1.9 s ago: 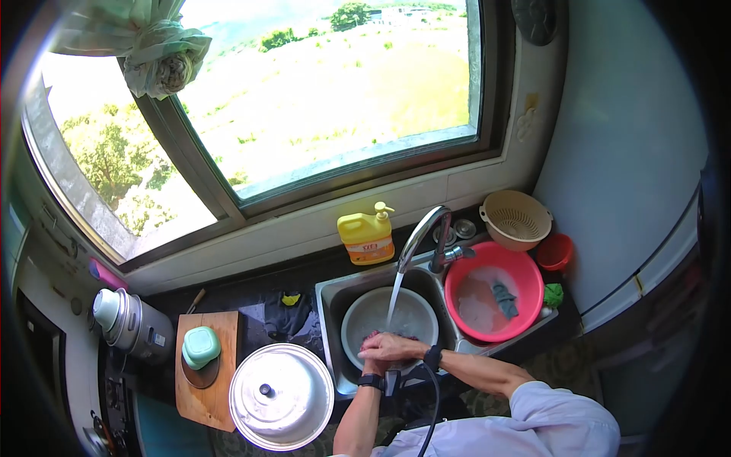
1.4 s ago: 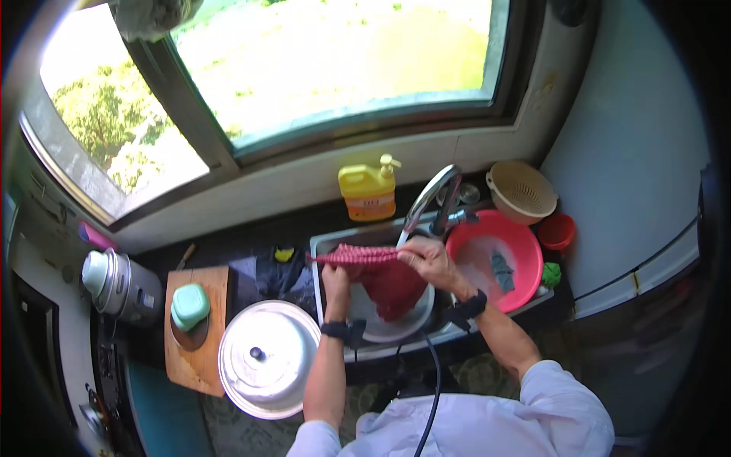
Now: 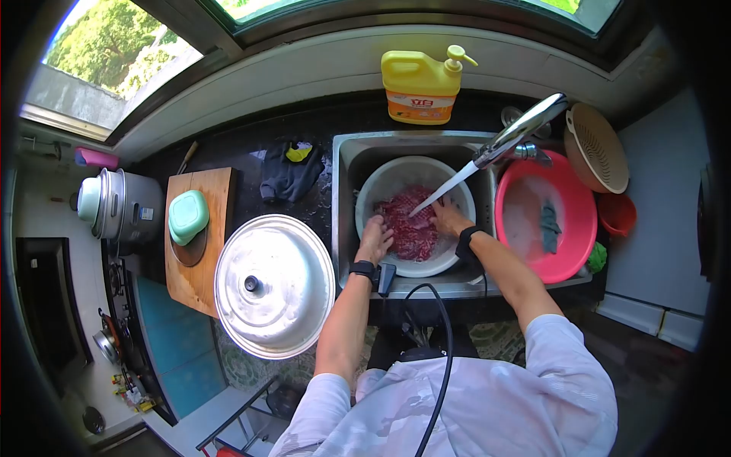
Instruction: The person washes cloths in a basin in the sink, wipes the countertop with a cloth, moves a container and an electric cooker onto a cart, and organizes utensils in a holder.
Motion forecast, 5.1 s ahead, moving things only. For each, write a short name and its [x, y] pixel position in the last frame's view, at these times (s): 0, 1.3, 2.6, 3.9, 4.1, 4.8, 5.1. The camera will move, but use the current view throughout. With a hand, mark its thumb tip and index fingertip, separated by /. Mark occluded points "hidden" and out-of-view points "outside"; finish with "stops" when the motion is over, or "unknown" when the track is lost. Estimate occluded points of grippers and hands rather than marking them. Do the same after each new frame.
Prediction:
red checkered cloth: [410, 223] [414, 211] [427, 213] [435, 212] [440, 202] [414, 222] [418, 226]
left hand: [380, 217]/[381, 216] [415, 239]/[419, 235] [403, 202]/[402, 204] [444, 225]/[436, 204] [446, 224]/[429, 213] [400, 215]/[405, 210] [405, 218]/[406, 214]
right hand: [435, 216]/[435, 199] [437, 239]/[433, 228] [467, 227]/[473, 219] [447, 213]/[448, 204] [442, 220]/[438, 206] [419, 204]/[419, 204] [499, 180]/[500, 175]

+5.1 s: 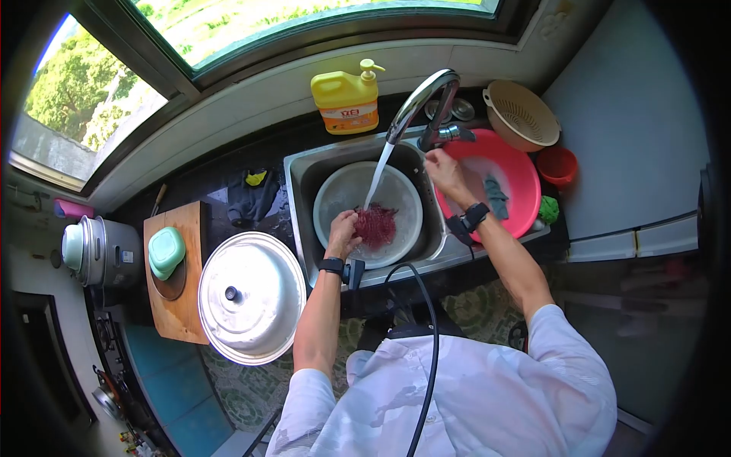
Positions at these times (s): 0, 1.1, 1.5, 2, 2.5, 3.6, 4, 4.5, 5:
red checkered cloth: [373, 226] [359, 220] stops
small blue-green cloth: [496, 197] [498, 198] [469, 205] [460, 184] [469, 182] [495, 188] [502, 183] [510, 177] [359, 351]
left hand: [356, 215]/[357, 212] [409, 205]/[413, 202] [471, 201]/[469, 197] [457, 196]/[451, 187] [472, 177]/[477, 177] [476, 177]/[476, 180] [488, 181]/[491, 184] [491, 198]/[487, 198] [336, 359]/[338, 353]
right hand: [427, 160]/[429, 157] [494, 178]/[494, 168] [478, 213]/[472, 204] [479, 197]/[470, 186] [480, 176]/[472, 175] [496, 173]/[493, 178] [492, 169]/[488, 183] [511, 173]/[508, 175] [363, 366]/[347, 356]

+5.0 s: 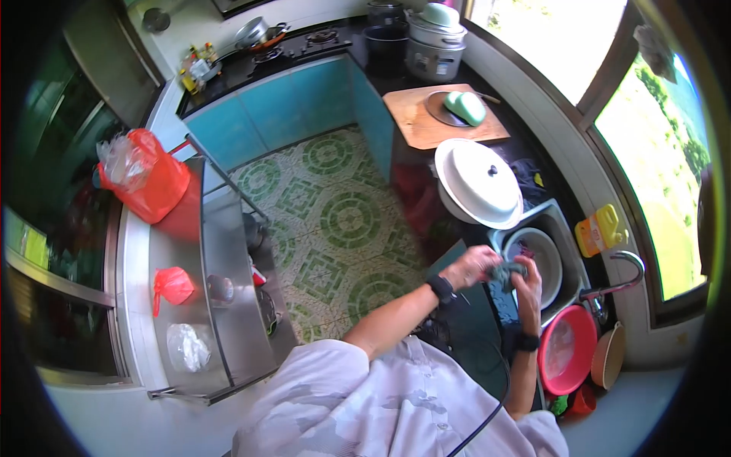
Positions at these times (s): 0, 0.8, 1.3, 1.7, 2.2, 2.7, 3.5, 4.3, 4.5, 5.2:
small blue-green cloth: [506, 273] [311, 149] [307, 112] [311, 82] [326, 67] [345, 60] hidden hidden hidden [353, 76]
left hand: [500, 256]/[500, 258] [307, 146]/[310, 145] [303, 105]/[304, 110] [309, 81]/[313, 79] [325, 61]/[326, 63] [344, 58]/[347, 59] [349, 60]/[350, 60] [352, 60]/[353, 59] [357, 66]/[358, 66] [354, 73]/[357, 76]
right hand: [516, 274]/[516, 261] [334, 152]/[337, 150] [312, 102]/[315, 108] [321, 78]/[323, 83] [334, 66]/[335, 70] [358, 90]/[358, 93] [329, 109]/[328, 111] [334, 117]/[332, 122] [328, 119]/[326, 124] [350, 102]/[349, 107]

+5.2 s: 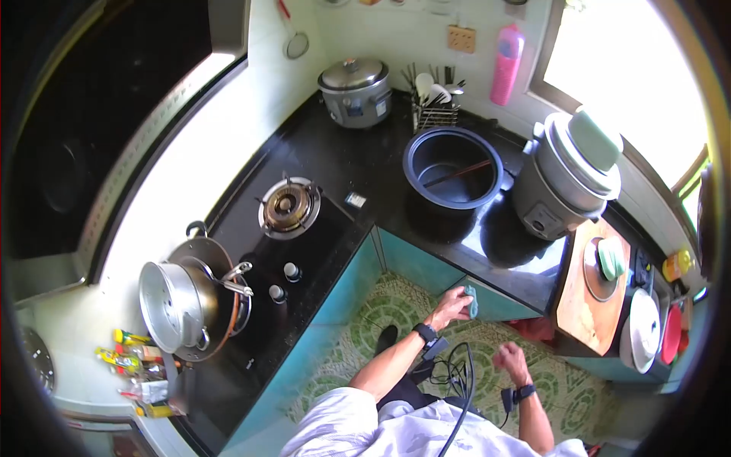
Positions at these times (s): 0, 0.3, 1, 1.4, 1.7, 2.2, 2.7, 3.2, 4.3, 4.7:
red checkered cloth: hidden hidden hidden hidden hidden hidden [654, 336] [654, 336] [649, 322] [641, 321]
small blue-green cloth: [471, 300] [482, 313] [518, 350] [516, 372] [517, 374] [513, 414] [544, 436] [595, 440] [662, 337] [662, 337]
left hand: [472, 298]/[474, 295] [488, 314]/[493, 308] [445, 287]/[449, 288] [428, 302]/[431, 302] [448, 296]/[451, 298] [552, 315]/[552, 323] [630, 376]/[626, 381] [664, 362]/[663, 378] [649, 322]/[646, 325] [637, 325]/[638, 327]
right hand: [501, 348]/[499, 351] [498, 313]/[490, 308] [531, 356]/[527, 352] [530, 376]/[528, 368] [532, 375]/[529, 368] [540, 414]/[539, 411] [567, 442]/[567, 439] [617, 437]/[617, 435] [655, 326]/[650, 324] [649, 329]/[646, 333]

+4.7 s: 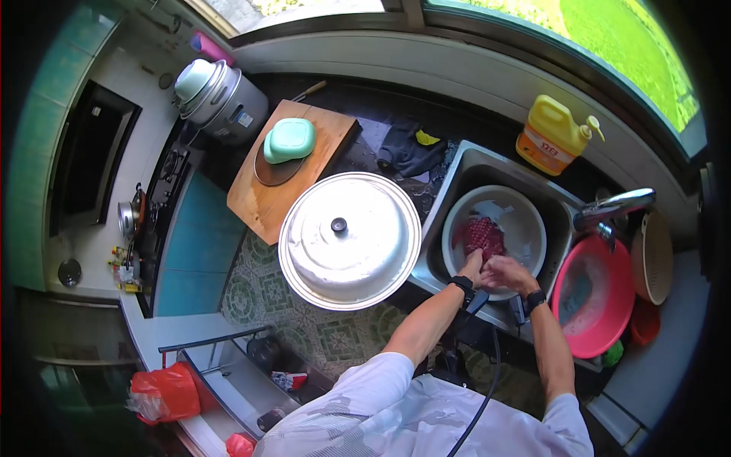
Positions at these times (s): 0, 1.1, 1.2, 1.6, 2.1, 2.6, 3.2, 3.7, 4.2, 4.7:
mint green plastic container: [290, 139] [290, 139] [290, 139] [290, 139] [284, 140] [302, 140] [290, 156] [248, 160] [214, 197] [197, 247]
left hand: [479, 248]/[489, 253] [451, 342]/[458, 339] [413, 344]/[421, 341] [270, 312]/[277, 310] [227, 312]/[232, 310] [202, 221]/[209, 218] [243, 168]/[252, 167] [221, 179]/[233, 173] [194, 204]/[197, 190] [172, 271]/[177, 266]
right hand: [493, 260]/[487, 267] [540, 265]/[541, 265] [517, 294]/[519, 290] [271, 339]/[272, 329] [251, 172]/[268, 163] [264, 145]/[292, 128] [259, 146]/[277, 143] [223, 165]/[232, 158] [200, 209]/[194, 202] [185, 242]/[192, 238]

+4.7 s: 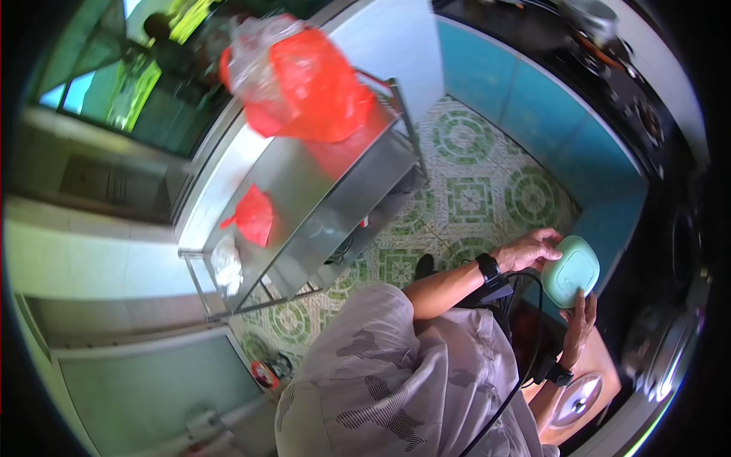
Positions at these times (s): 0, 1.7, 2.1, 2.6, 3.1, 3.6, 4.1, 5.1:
mint green plastic container: [570, 271] [286, 159] [286, 161] [286, 161] [286, 161] [286, 161] [286, 161] hidden
black inner cooker pot: [683, 246] [683, 246] [683, 246] [683, 246] [677, 258] [677, 248] [575, 83] [520, 16]
left hand: [561, 254]/[563, 242] [273, 181]/[262, 167] [322, 171]/[325, 171] [466, 119]/[463, 121] [539, 94]/[537, 99] [520, 83]/[519, 87] [511, 78]/[511, 81] outside/[525, 2]
right hand: [584, 293]/[584, 287] [490, 263]/[490, 263] [502, 265]/[506, 261] [581, 238]/[581, 238] [670, 276]/[664, 271] [657, 276]/[664, 280] [605, 107]/[600, 111] [560, 44]/[554, 53]

